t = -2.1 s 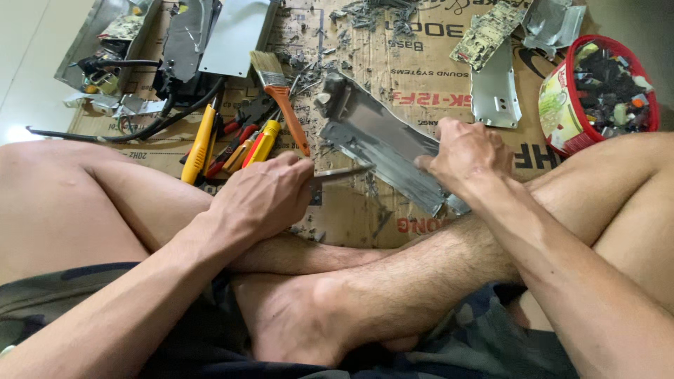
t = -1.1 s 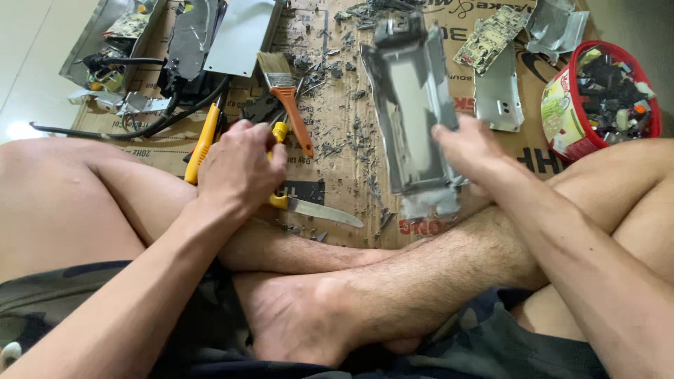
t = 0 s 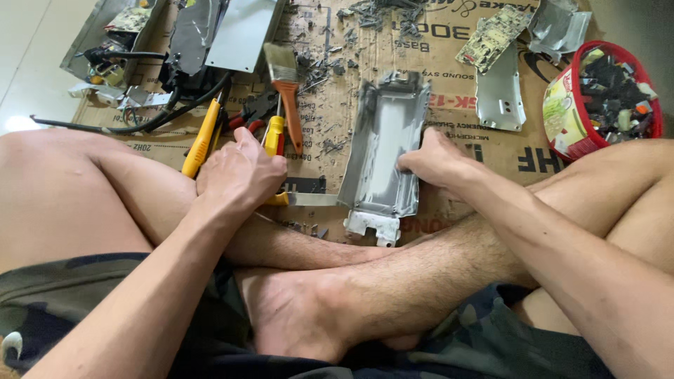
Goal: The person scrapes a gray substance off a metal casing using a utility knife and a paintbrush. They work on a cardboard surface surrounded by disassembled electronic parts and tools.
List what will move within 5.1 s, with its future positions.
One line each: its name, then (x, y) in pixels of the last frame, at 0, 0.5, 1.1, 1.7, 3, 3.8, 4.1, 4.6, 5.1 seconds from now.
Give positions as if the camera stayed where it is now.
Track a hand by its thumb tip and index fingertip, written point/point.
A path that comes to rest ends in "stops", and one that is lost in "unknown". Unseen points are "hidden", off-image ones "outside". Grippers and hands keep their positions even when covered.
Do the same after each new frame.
open metal casing with gray residue: (385, 153) (395, 148) (401, 128) (414, 121) (392, 130) stops
amber-handled flat screwdriver: (278, 108) (361, 164) (296, 129) (315, 173) (310, 168) stops
left hand: (279, 162)/(246, 152) (356, 185)/(349, 192) (289, 163)/(280, 144) (310, 209)/(310, 192) (346, 188)/(339, 178) (354, 181)/(342, 174) (357, 185)/(345, 178) (353, 178)/(343, 171) (362, 174)/(351, 172)
right hand: (402, 173)/(424, 148) (399, 162)/(422, 155) (411, 160)/(421, 138) (419, 140)/(426, 144) (401, 161)/(413, 181) (397, 160)/(410, 182) (400, 161)/(412, 183) (405, 163)/(417, 179) (399, 159)/(409, 183)

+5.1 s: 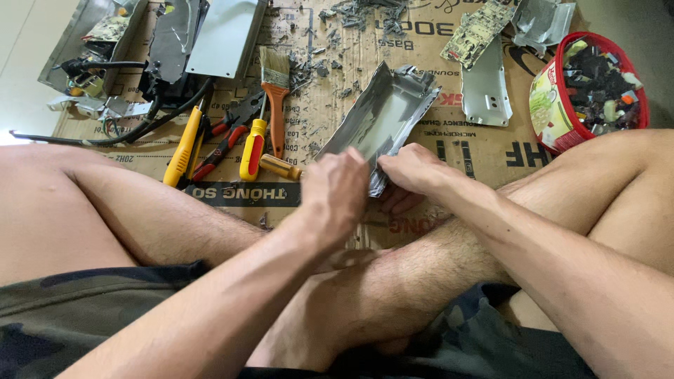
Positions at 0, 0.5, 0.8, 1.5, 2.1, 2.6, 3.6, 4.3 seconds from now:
left hand: (348, 176)/(338, 174) (347, 169)/(341, 168) (345, 168)/(332, 163) (354, 165)/(347, 161) (353, 161)/(342, 158) (354, 155)/(342, 155) (368, 153)/(354, 153) (365, 146)/(349, 152)
right hand: (385, 159)/(396, 183) (376, 169)/(399, 176) (389, 157)/(400, 171) (369, 165)/(396, 171) (367, 171)/(396, 173) (380, 161)/(397, 179) (372, 161)/(398, 172) (365, 169)/(394, 180)

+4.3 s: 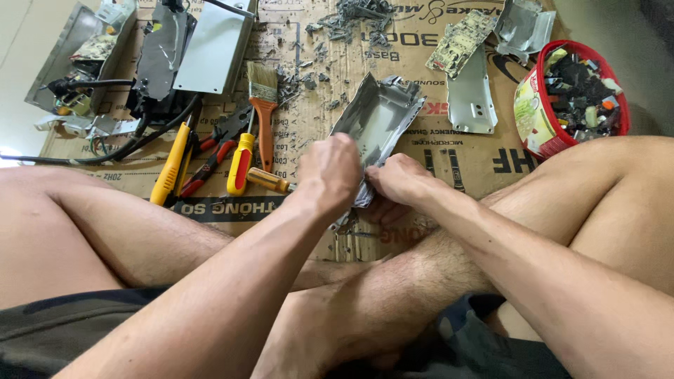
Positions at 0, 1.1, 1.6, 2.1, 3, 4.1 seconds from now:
left hand: (353, 156)/(338, 162) (351, 159)/(337, 161) (353, 152)/(338, 149) (354, 153)/(341, 155) (354, 155)/(346, 164) (360, 142)/(357, 168)
right hand: (354, 180)/(384, 190) (356, 181)/(381, 189) (359, 178)/(383, 184) (360, 164)/(379, 181) (357, 174)/(384, 182) (360, 168)/(372, 198)

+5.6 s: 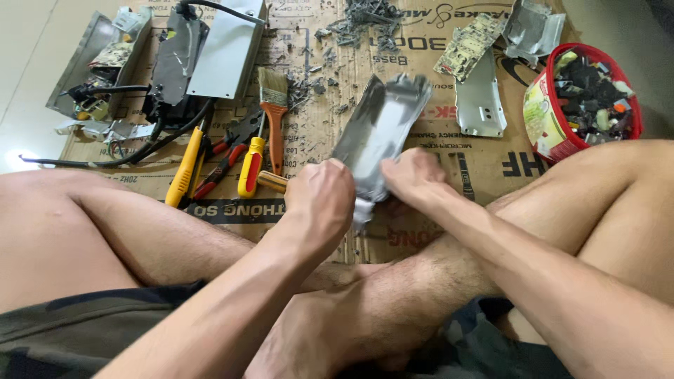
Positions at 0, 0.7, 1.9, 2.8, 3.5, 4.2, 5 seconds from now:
open metal casing with gray residue: (377, 139) (378, 140) (374, 138) (377, 143) (376, 163) (382, 160) (382, 159)
yellow-handled knife: hidden (278, 162) (286, 204) (221, 176) (246, 131) stops
amber-handled flat screwdriver: (282, 185) (282, 185) (282, 185) (282, 185) (277, 191) (337, 145) hidden
left hand: (338, 185)/(332, 190) (342, 159)/(331, 167) (351, 165)/(341, 183) (286, 165)/(290, 153) (269, 198)/(275, 189) (342, 165)/(342, 174) (358, 149)/(356, 155)
right hand: (378, 175)/(397, 180) (415, 167)/(403, 141) (419, 167)/(404, 143) (420, 164)/(421, 155) (380, 164)/(407, 144) (396, 161)/(413, 134) (390, 166)/(405, 137)

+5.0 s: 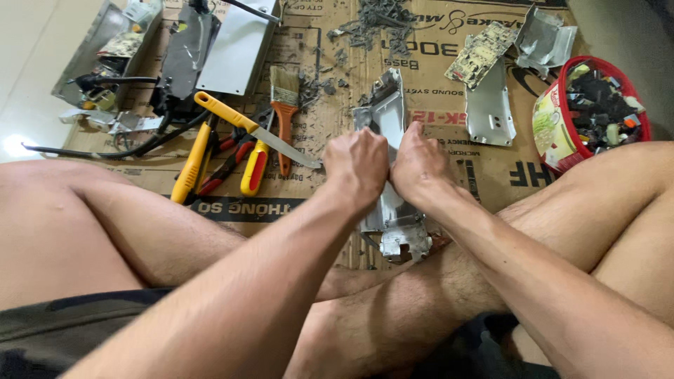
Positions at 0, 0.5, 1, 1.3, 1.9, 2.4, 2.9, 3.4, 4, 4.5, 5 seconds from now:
open metal casing with gray residue: (389, 163) (380, 161) stops
left hand: (364, 152)/(361, 158) (356, 159)/(355, 167) (358, 158)/(357, 168) (350, 148)/(354, 158) (352, 142)/(354, 150) (318, 126)/(322, 117) (359, 165)/(356, 170) (357, 147)/(355, 154) (352, 153)/(353, 161) (352, 144)/(357, 150) (352, 150)/(353, 153)
right hand: (396, 171)/(413, 143) (402, 131)/(391, 159) (397, 160)/(410, 139) (397, 166)/(410, 135) (391, 168)/(407, 138) (393, 170)/(409, 138) (388, 152)/(411, 143) (390, 167)/(411, 138) (391, 173)/(406, 145) stops

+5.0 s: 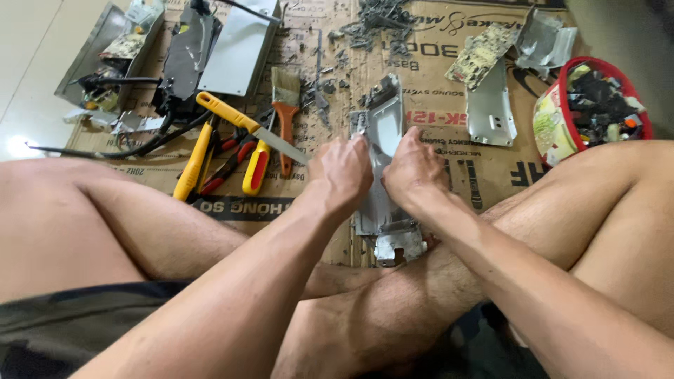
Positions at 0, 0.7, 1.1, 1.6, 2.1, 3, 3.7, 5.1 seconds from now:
left hand: (355, 153)/(357, 156) (361, 151)/(358, 159) (364, 153)/(365, 165) (362, 146)/(361, 154) (365, 172)/(359, 179) (362, 143)/(363, 142) (365, 136)/(361, 143) (340, 201)/(344, 193)
right hand: (392, 175)/(412, 147) (393, 169)/(412, 144) (391, 174)/(406, 153) (393, 171)/(406, 153) (385, 164)/(403, 151) (392, 167)/(400, 155) (391, 172)/(404, 154) (400, 172)/(416, 141)

